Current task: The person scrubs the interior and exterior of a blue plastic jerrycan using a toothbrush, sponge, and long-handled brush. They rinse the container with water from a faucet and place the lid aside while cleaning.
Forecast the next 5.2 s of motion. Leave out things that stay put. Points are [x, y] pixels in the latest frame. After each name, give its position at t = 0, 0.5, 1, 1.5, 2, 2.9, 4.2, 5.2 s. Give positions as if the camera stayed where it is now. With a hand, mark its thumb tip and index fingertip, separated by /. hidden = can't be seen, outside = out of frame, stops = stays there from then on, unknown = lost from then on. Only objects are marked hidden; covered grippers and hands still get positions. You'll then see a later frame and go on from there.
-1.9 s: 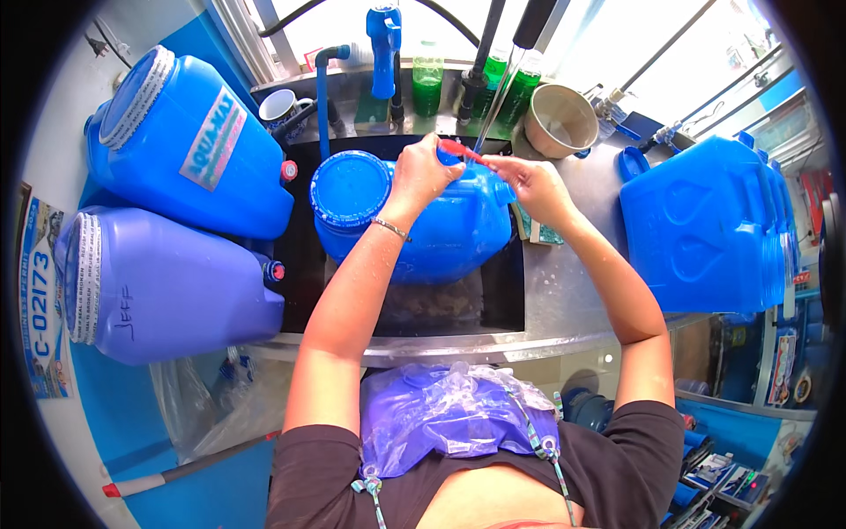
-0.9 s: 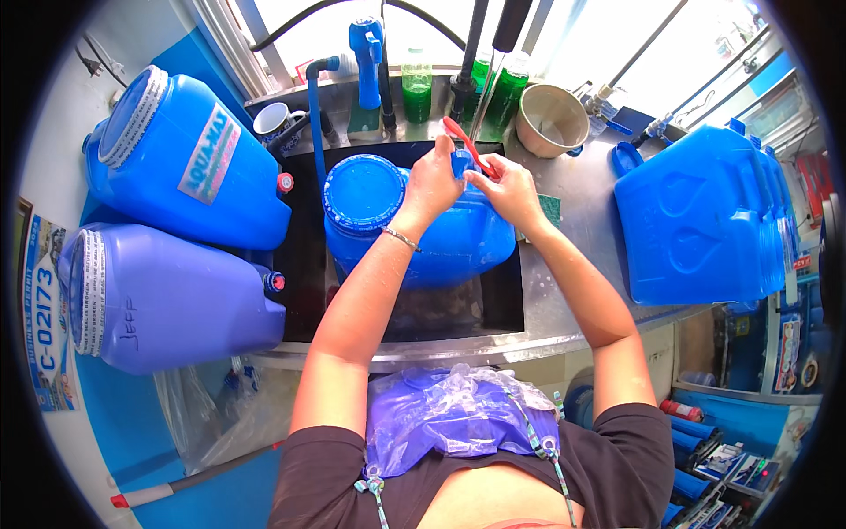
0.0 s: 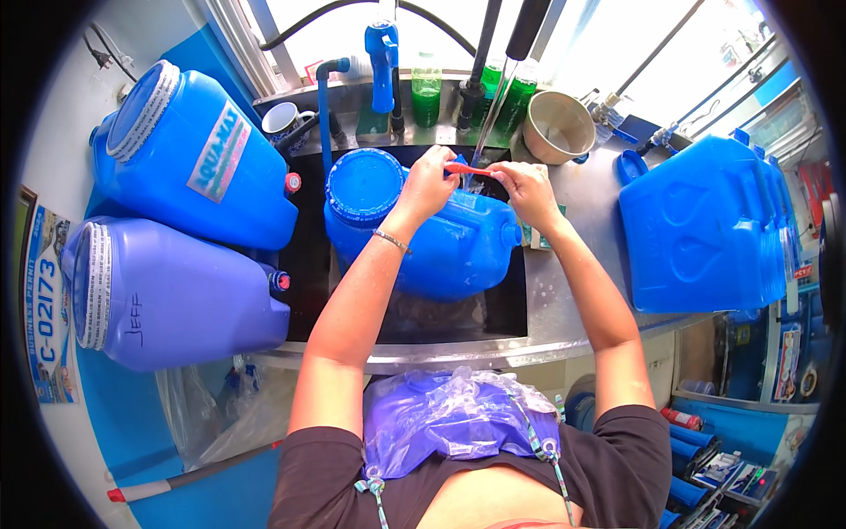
blue plastic jerrycan: [428, 235] [428, 235] [428, 235] [428, 235] [428, 235] [428, 235] [391, 236] [393, 235]
red toothbrush: [477, 171] [488, 164] [498, 164] [491, 166] [481, 176] [489, 168] [489, 175] [484, 185]
large round blue lid: [365, 184] [365, 184] [365, 184] [365, 184] [365, 184] [365, 184] [312, 230] [315, 232]
left hand: [456, 173]/[452, 162] [460, 174]/[457, 160] [459, 178]/[458, 162] [459, 181]/[459, 166] [457, 181]/[459, 166] [459, 185]/[458, 169] [432, 201]/[401, 172] [437, 199]/[400, 173]

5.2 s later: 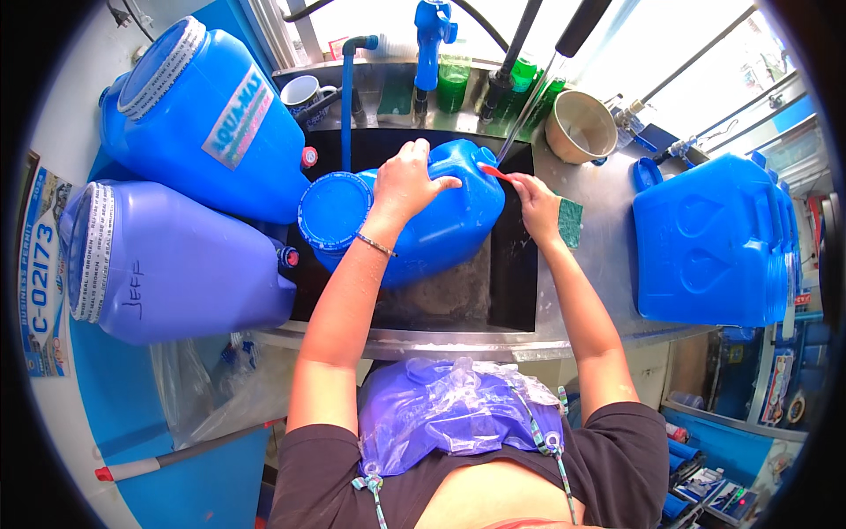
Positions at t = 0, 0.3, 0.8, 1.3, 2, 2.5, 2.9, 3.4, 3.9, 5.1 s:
red toothbrush: [505, 177] [516, 177] [510, 175] [503, 155] [494, 145] [493, 134] [491, 137] [489, 146] [504, 156] [501, 183]
large round blue lid: [334, 209] [334, 209] [330, 208] [334, 205] [331, 209] [333, 208] [332, 208] [331, 206] [334, 207] [340, 180]
left hand: [458, 186]/[422, 157] [456, 181]/[418, 154] [455, 183]/[417, 155] [459, 185]/[426, 156] [456, 191]/[421, 160] [458, 183]/[420, 157] [458, 185]/[422, 157] [456, 186]/[419, 158] [460, 184]/[421, 154] [461, 209]/[437, 167]
right hand: [515, 181]/[513, 176] [526, 181]/[524, 178] [521, 177]/[518, 180] [527, 148]/[528, 146] [510, 132]/[504, 131] [512, 110]/[513, 112] [508, 126]/[504, 122] [513, 133]/[498, 131] [516, 149]/[524, 150] [515, 177]/[511, 173]

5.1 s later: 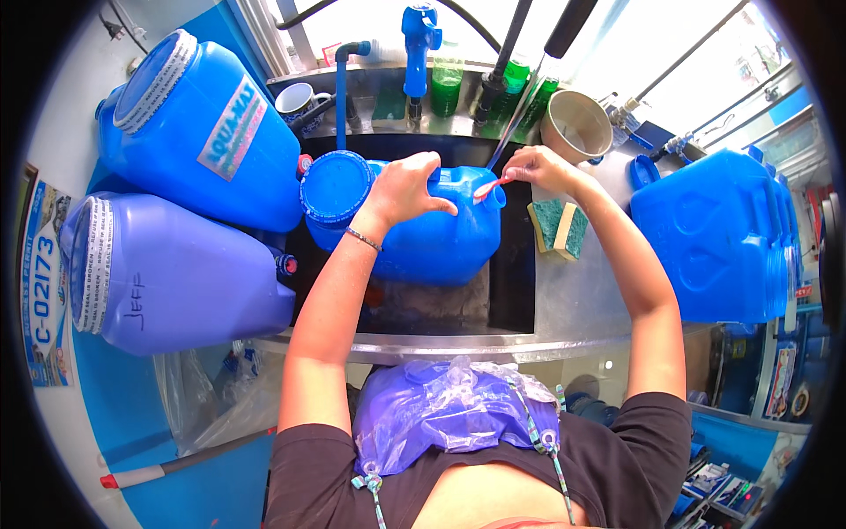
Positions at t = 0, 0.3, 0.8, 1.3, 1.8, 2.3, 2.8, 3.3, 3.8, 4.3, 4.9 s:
blue plastic jerrycan: [412, 225] [415, 224] [407, 219] [417, 219] [436, 221] [426, 222] [406, 222] [407, 223] [407, 222] [418, 219] [441, 213]
red toothbrush: [496, 185] [504, 176] [508, 163] [529, 176] [575, 138] stops
small blue spout cap: hidden hidden hidden hidden hidden [471, 139] [490, 150] [482, 159] [486, 167] [501, 170] [530, 237]
large round blue lid: [336, 186] [338, 188] [331, 200] [344, 201] [377, 186] [360, 188] [328, 204] [329, 203] [331, 200] [351, 191] [415, 136]
left hand: [456, 212]/[432, 171] [457, 213]/[432, 171] [453, 184]/[418, 154] [469, 184]/[434, 153] [497, 201]/[478, 161] [481, 196]/[466, 126] [448, 187]/[421, 166] [450, 187]/[421, 168] [453, 191]/[427, 169] [471, 190]/[445, 169] [510, 192]/[492, 192]
right hand: [510, 178]/[506, 175] [512, 169]/[512, 168] [524, 166]/[525, 160] [539, 174]/[543, 171] [523, 126]/[519, 117] [474, 128]/[464, 122] [489, 153]/[482, 139] [482, 169]/[473, 141] [470, 164]/[489, 159] [500, 168]/[499, 157] [527, 205]/[540, 213]

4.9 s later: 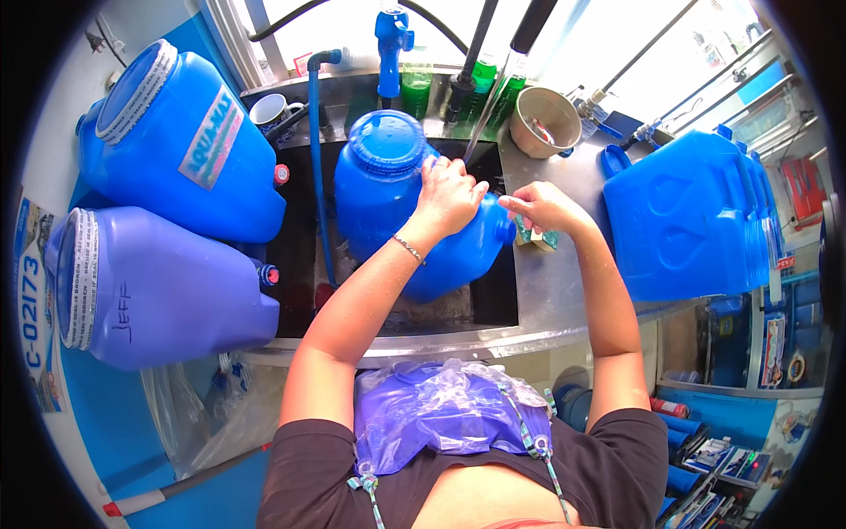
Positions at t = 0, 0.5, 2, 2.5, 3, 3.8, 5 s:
blue plastic jerrycan: [416, 214] [410, 224] [344, 234] [389, 235] [378, 241] [392, 232] [391, 234]
small blue spout cap: [506, 231] hidden [305, 340] [338, 326] hidden hidden hidden
large round blue lid: [387, 140] [459, 160] [310, 151] [384, 168] [389, 184] [437, 167] [436, 165]
left hand: [484, 189]/[466, 191] [430, 202]/[410, 192] [319, 230]/[300, 195] [374, 231]/[358, 208] [364, 240]/[347, 207] [412, 202]/[395, 159] [423, 203]/[403, 162]
right hand: [501, 200]/[514, 207] [447, 125]/[451, 125] [418, 170]/[404, 174] [530, 118]/[526, 115] [525, 136]/[537, 137] [464, 179]/[454, 159] [431, 166]/[436, 142]

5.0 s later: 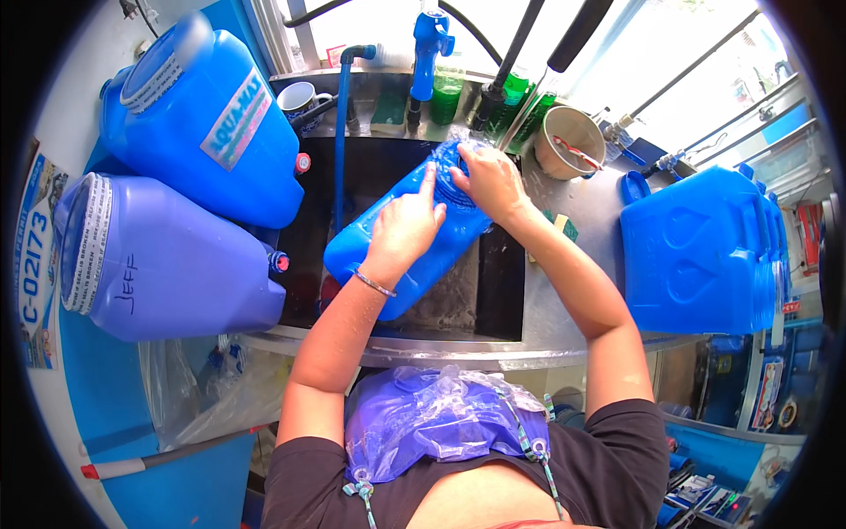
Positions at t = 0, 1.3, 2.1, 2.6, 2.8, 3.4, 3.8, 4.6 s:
blue plastic jerrycan: [407, 235] [417, 236] [426, 245] [392, 227] [398, 228] [398, 237] [353, 209] [353, 209]
small blue spout cap: hidden hidden hidden hidden hidden [308, 222] [280, 246] [280, 246]
large round blue lid: [459, 172] [477, 184] [496, 216] [414, 139] [434, 144] [452, 179] [462, 170] hidden
green and yellow sponge: [558, 233] [558, 233] [558, 233] [558, 233] [558, 233] [558, 233] [558, 233] [442, 191]
blue plastic seal strip: hidden hidden [397, 144] [455, 279] [455, 295] stops
left hand: [442, 208]/[426, 165] [443, 221]/[434, 177] [458, 232]/[447, 216] [393, 178]/[378, 168] [411, 187]/[394, 173] [413, 212]/[414, 182] [431, 203]/[419, 161] [453, 222]/[452, 209]
right hand: [454, 172]/[462, 148] [483, 152]/[480, 147] [399, 125]/[398, 130] [454, 265]/[449, 263] [451, 202]/[450, 183] [462, 222]/[421, 177] [485, 131]/[471, 142] [439, 201]/[442, 182]

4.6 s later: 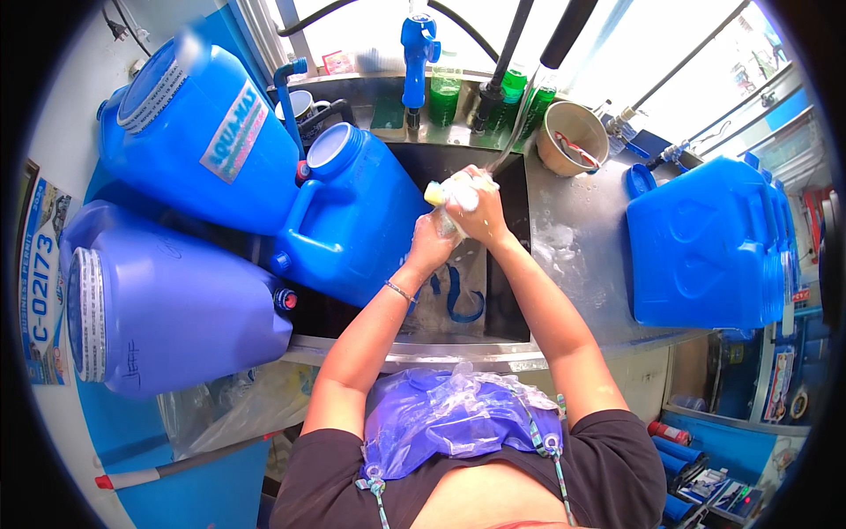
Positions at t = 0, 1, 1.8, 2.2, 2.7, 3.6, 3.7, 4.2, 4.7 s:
blue plastic jerrycan: [352, 218] [352, 218] [352, 218] [352, 218] [352, 218] [352, 218] [352, 218] [352, 218] [338, 229]
large round blue lid: hidden [462, 227] [451, 212] [481, 225] [482, 198] [456, 200] [459, 194] [463, 184] hidden
green and yellow sponge: [444, 196] [453, 183] [461, 165] [489, 184] [507, 210] [493, 216] [477, 223] [527, 202] [570, 221]
left hand: [458, 224]/[456, 211] [465, 232]/[469, 212] [434, 181]/[458, 191] [468, 194]/[484, 201] [486, 208]/[479, 194] [440, 170]/[468, 170] [448, 171]/[460, 162] [470, 160]/[470, 154] [353, 157]/[346, 151]
right hand: [443, 204]/[445, 185] [450, 180]/[452, 178] [454, 176]/[458, 178] [489, 184]/[489, 192] [500, 192]/[500, 193] [478, 205]/[476, 201] [477, 219]/[475, 218] [540, 198]/[544, 186] [448, 203]/[450, 202]

